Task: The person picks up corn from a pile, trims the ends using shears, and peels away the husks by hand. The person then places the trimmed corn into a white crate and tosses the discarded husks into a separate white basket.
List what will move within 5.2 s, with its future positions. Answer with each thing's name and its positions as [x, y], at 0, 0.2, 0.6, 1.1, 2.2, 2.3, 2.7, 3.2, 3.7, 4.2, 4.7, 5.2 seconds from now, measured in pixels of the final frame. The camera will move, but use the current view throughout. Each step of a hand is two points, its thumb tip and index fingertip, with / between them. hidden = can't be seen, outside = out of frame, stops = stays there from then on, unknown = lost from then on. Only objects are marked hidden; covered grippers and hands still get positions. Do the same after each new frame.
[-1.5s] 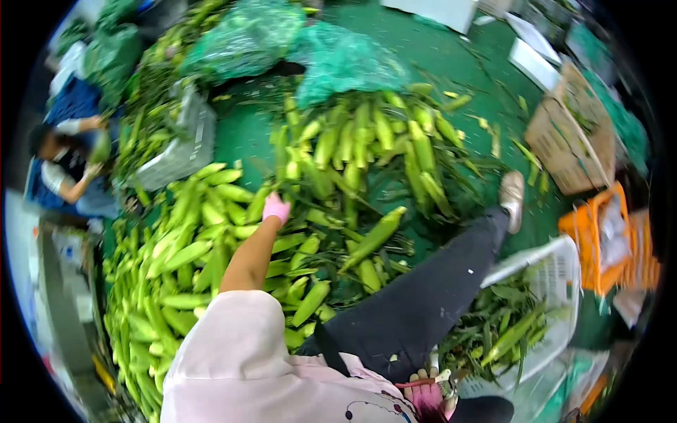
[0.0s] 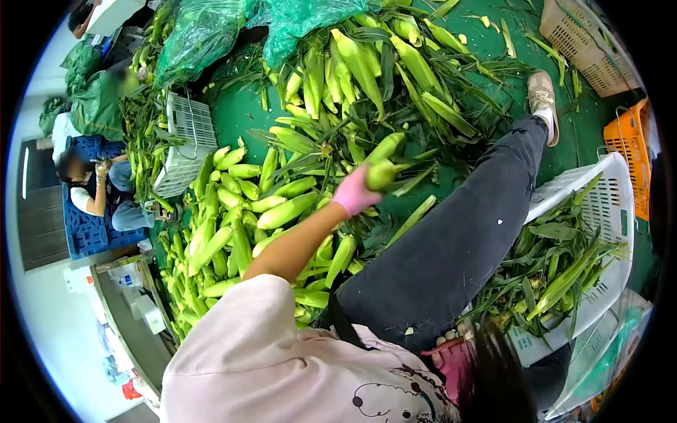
green ear of corn: [381, 176] [322, 200] [239, 231] hidden hidden hidden hidden hidden hidden hidden hidden hidden
green ear of corn with long leaves: [385, 149] [385, 149] [385, 149] [385, 149] [584, 268] [582, 272] [548, 263] [528, 245] [574, 263] [547, 371] [540, 327] [534, 331]
pink-handled metal shears: [461, 338] [461, 331] [463, 334] [464, 347] [565, 220] [569, 214] [573, 245] [530, 358] [504, 326] [504, 392] [510, 377] [533, 390]
left hand: [381, 196]/[375, 169] [316, 169]/[328, 167] [204, 216]/[224, 209] [341, 187]/[335, 169] [596, 262]/[581, 266] [588, 278]/[572, 272] [555, 275]/[551, 259] [552, 257]/[544, 268] [551, 322]/[570, 290] [512, 401]/[561, 379] [520, 338]/[560, 328] [508, 356]/[556, 326]
right hand: [474, 349]/[453, 323] [474, 348]/[453, 320] [483, 353]/[461, 323] [486, 376]/[464, 347] [568, 223]/[570, 222] [570, 217]/[569, 218] [566, 253]/[572, 247] [530, 358]/[543, 357] [489, 336]/[497, 325] [492, 393]/[522, 379] [493, 388]/[520, 361] [523, 407]/[519, 387]

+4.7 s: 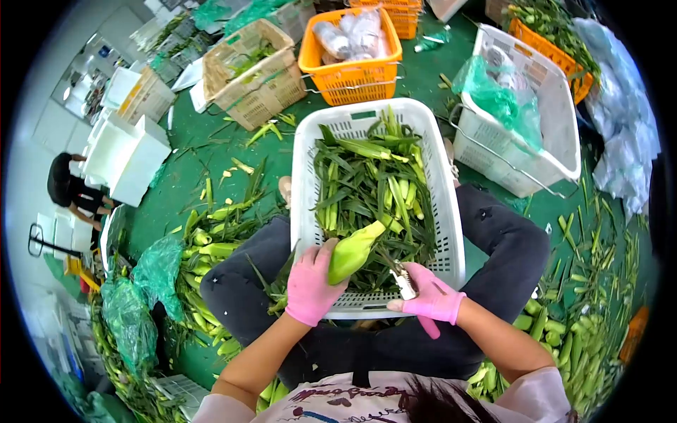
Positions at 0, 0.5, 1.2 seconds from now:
green ear of corn with long leaves: [352, 252] [340, 264] [272, 224]
pink-handled metal shears: [405, 283] [394, 267] [381, 262]
left hand: [344, 276]/[334, 239] [337, 294]/[345, 239] [289, 232]/[276, 207]
right hand: [392, 308]/[400, 268] [396, 284]/[378, 286] [376, 275]/[364, 271]

